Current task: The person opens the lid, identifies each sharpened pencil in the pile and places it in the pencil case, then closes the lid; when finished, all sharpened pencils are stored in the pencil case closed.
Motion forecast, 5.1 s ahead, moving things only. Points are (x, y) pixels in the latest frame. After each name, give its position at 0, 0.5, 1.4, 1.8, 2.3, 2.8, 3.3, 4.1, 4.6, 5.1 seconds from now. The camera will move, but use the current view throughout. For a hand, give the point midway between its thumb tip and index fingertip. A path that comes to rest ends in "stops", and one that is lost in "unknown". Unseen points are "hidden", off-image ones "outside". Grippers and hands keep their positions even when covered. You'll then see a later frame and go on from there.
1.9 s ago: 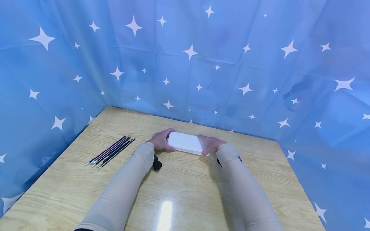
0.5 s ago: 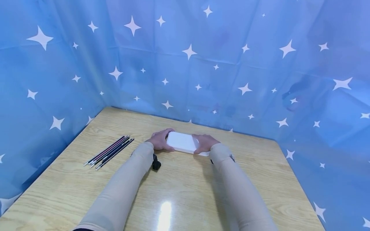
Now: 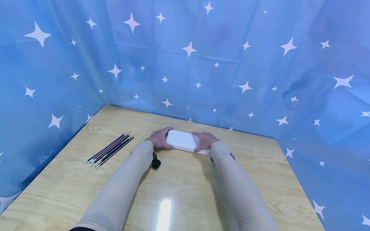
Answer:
right hand: (197, 142) (196, 142) (197, 142) (195, 141) (195, 141) (195, 141) (199, 140) (210, 132) (215, 126) (216, 127)

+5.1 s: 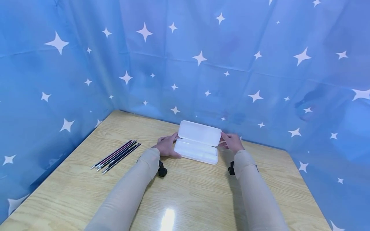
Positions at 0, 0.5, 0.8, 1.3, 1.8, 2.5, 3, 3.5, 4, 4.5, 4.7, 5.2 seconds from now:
right hand: (225, 135) (224, 137) (224, 140) (219, 150) (218, 155) stops

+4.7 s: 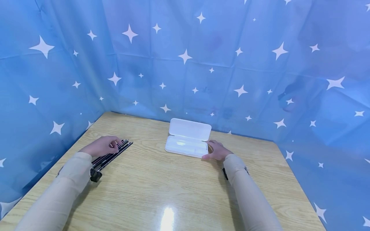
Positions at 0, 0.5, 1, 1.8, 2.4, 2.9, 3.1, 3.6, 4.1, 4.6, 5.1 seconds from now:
sharpened black pencil: hidden hidden hidden hidden hidden hidden hidden (120, 147) (122, 145) (126, 143) (130, 141)
left hand: (124, 149) (125, 150) (127, 151) (125, 151) (126, 152) (125, 152) (126, 150) (128, 146) (131, 143) (135, 140) (138, 138)

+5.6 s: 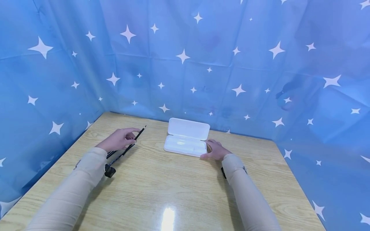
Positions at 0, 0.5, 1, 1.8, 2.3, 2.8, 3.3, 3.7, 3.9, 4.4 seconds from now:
sharpened black pencil: (134, 141) (140, 139) (147, 137) (156, 133) (163, 129) (167, 127) (171, 126) (173, 127) stops
left hand: (142, 136) (147, 135) (155, 132) (164, 127) (170, 124) (173, 122) (178, 121) (179, 123) (179, 124) (181, 126)

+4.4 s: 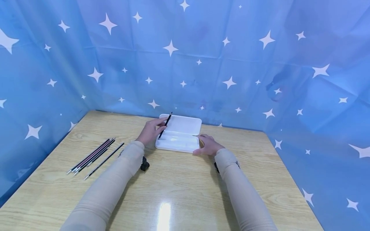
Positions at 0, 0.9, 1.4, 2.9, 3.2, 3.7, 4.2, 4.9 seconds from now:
sharpened black pencil: (165, 126) (177, 131) (181, 137) hidden hidden hidden hidden hidden
left hand: (172, 122) (182, 132) (184, 138) (166, 136) (162, 135) (149, 131) (136, 132) (121, 138)

